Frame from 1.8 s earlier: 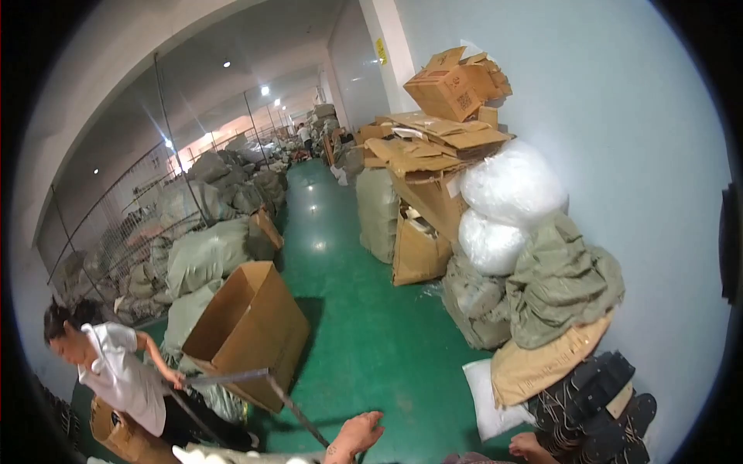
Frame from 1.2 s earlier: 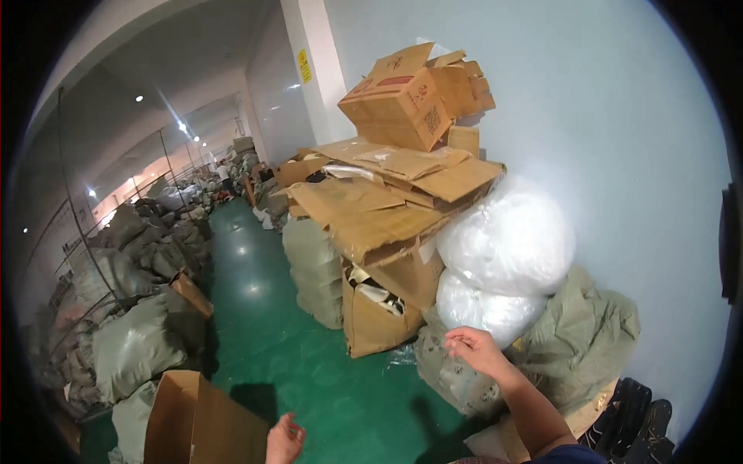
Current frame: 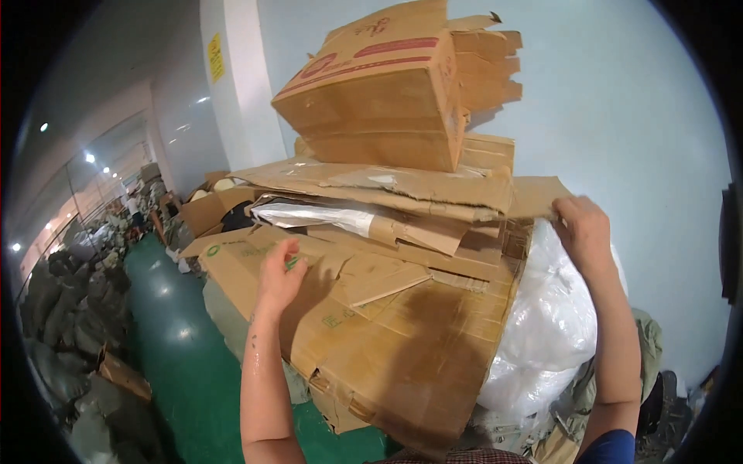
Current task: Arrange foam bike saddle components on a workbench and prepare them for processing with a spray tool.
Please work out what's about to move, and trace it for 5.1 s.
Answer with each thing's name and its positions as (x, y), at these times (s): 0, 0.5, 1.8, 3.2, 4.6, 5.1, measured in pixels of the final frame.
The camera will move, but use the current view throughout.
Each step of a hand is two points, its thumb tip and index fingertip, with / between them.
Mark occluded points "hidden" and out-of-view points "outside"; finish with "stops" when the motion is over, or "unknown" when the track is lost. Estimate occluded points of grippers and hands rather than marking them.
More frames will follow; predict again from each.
large flattened cardboard carton with black print: (389, 189) (410, 168) (379, 149) (420, 142) (474, 127) (625, 212)
cardboard box with red print: (371, 93) (371, 93) (371, 93) (386, 70) (408, 75) (408, 75)
flattened cardboard with white plastic wrap: (354, 223) (354, 223) (354, 223) (354, 223) (370, 157) (271, 90)
torn flattened cardboard with black strip: (401, 252) (401, 252) (401, 252) (398, 240) (409, 216) (417, 147)
left hand: (303, 263)/(296, 242) (361, 157)/(333, 115) (322, 177)/(308, 138) (343, 120)/(330, 82) (356, 162)/(351, 106) (295, 62)/(303, 45)
right hand: (559, 222)/(563, 214) (563, 194)/(567, 188) (505, 150)/(516, 147) (465, 269)/(464, 245) (485, 235)/(475, 193) (459, 32)/outside

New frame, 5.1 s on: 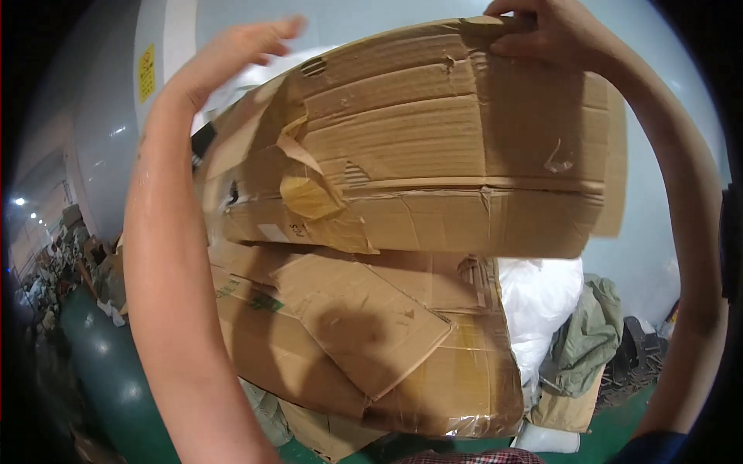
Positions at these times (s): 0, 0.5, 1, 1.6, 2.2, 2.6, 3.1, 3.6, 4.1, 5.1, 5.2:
large flattened cardboard carton with black print: (608, 162) (608, 162) (539, 140) (508, 179) (508, 179) (439, 155) (390, 168) (364, 160) (348, 159) (136, 314) (106, 295)
flattened cardboard with white plastic wrap: (250, 79) (250, 79) (383, 149) (348, 179) (308, 177) (289, 142) (330, 253) (337, 390) (284, 285) (484, 232) (484, 232)
torn flattened cardboard with black strip: (406, 145) (435, 165) (243, 255) (288, 375) (277, 362) (383, 272) (383, 272) (383, 272) (383, 272) hidden hidden
left hand: (299, 43)/(288, 34) (337, 57)/(333, 85) (81, 140)/(95, 128) (115, 297)/(133, 278) (180, 304)/(187, 295) (377, 161)/(356, 102) (392, 245)/(367, 210) (286, 443)/(234, 449) (245, 315)/(215, 306) unknown
right hand: (504, 44)/(493, 11) (618, 60)/(572, 51) (459, 89)/(466, 54) (416, 277)/(401, 226) (414, 254)/(383, 230) (503, 139)/(512, 119) (488, 92)/(498, 96) (437, 75)/(456, 36) (541, 138)/(566, 134) (402, 200)/(395, 189) (400, 203)/(393, 192)

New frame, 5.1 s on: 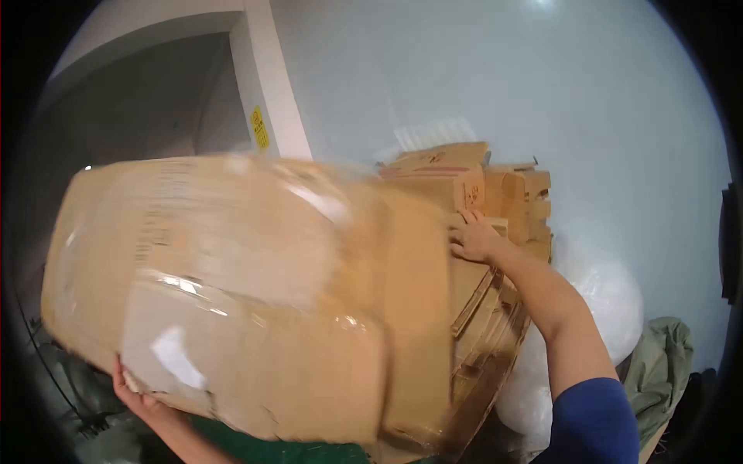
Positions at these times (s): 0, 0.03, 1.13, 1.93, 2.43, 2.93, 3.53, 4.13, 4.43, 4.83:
large flattened cardboard carton with black print: (250, 296) (233, 284) outside hidden hidden hidden hidden hidden hidden hidden
left hand: (128, 355)/(133, 342) (112, 360)/(117, 346) (115, 415)/(147, 447) (325, 420)/(421, 452) (398, 454)/(480, 445) (533, 421)/(586, 396) unknown

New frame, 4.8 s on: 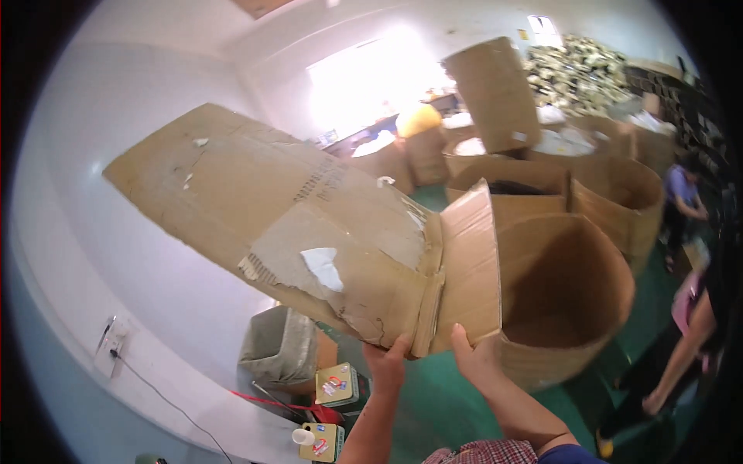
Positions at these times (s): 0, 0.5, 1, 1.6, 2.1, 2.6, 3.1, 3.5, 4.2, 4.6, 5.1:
large flattened cardboard carton with black print: (319, 232) (311, 180) (338, 151) (315, 182) (323, 180) (282, 215) (255, 230) (200, 244) (137, 282) (129, 310) (114, 326)
left hand: (405, 335)/(384, 317) (357, 266)/(345, 250) (371, 218)/(362, 209) (308, 229)/(311, 235) (322, 220)/(322, 219) (295, 225)/(295, 229) (247, 238)/(249, 240) (209, 261)/(209, 266) (170, 302)/(169, 306) (155, 322)/(155, 326) (138, 338)/(138, 338)
right hand: (456, 328)/(462, 307) (347, 247)/(358, 230) (362, 200)/(369, 194) (346, 191)/(345, 191) (357, 188)/(357, 192) (318, 220)/(317, 226) (275, 230)/(274, 237) (226, 253)/(227, 255) (184, 288)/(183, 291) (157, 305)/(158, 311) (138, 322)/(140, 326)

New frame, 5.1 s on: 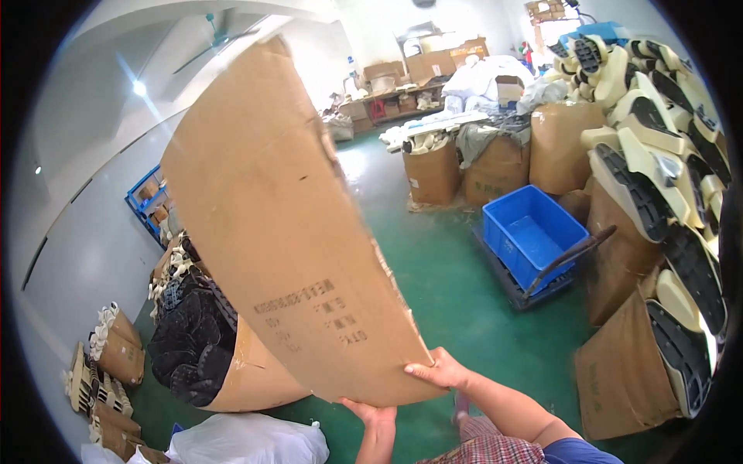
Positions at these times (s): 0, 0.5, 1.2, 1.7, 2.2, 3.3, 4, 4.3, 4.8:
large flattened cardboard carton with black print: (284, 232) (339, 182) (347, 146) (338, 130) (357, 110) (389, 102) (415, 104) (416, 105) (430, 93)
left hand: (336, 395)/(356, 368) (297, 275)/(311, 271) (325, 183)/(327, 188) (325, 155)/(324, 159) (342, 123)/(347, 128) (366, 113)/(367, 116) (403, 102)/(405, 103) (412, 104)/(413, 105) (419, 98)/(419, 97)
right hand: (405, 370)/(406, 364) (386, 217)/(388, 225) (378, 164)/(378, 172) (364, 137)/(365, 145) (374, 119)/(372, 125) (396, 106)/(396, 110) (416, 104)/(416, 106) (433, 129)/(433, 131) (435, 95)/(437, 93)

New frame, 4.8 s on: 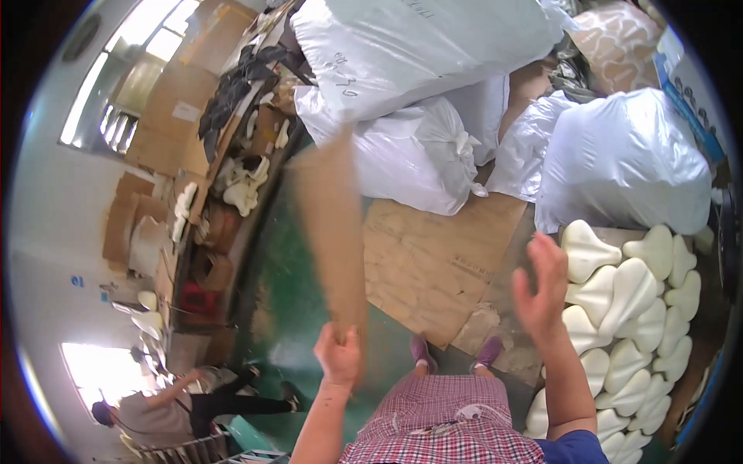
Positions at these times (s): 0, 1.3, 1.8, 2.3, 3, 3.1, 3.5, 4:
large flattened cardboard carton with black print: (334, 232) (412, 29) (424, 30) (380, 36) (375, 34) (368, 34) (375, 37) (406, 60)
left hand: (344, 328)/(339, 319) (398, 61)/(386, 38) (405, 64)/(389, 42) (410, 65)/(394, 45) (305, 45)/(299, 46) (300, 52)/(303, 57) (295, 63)/(301, 65) (312, 95)/(319, 104)
right hand: (521, 277)/(528, 255) (494, 80)/(489, 67) (544, 49)/(553, 50) (430, 34)/(449, 24) (425, 20)/(423, 6) (414, 15)/(412, 1) (410, 15)/outside (474, 56)/(493, 74)

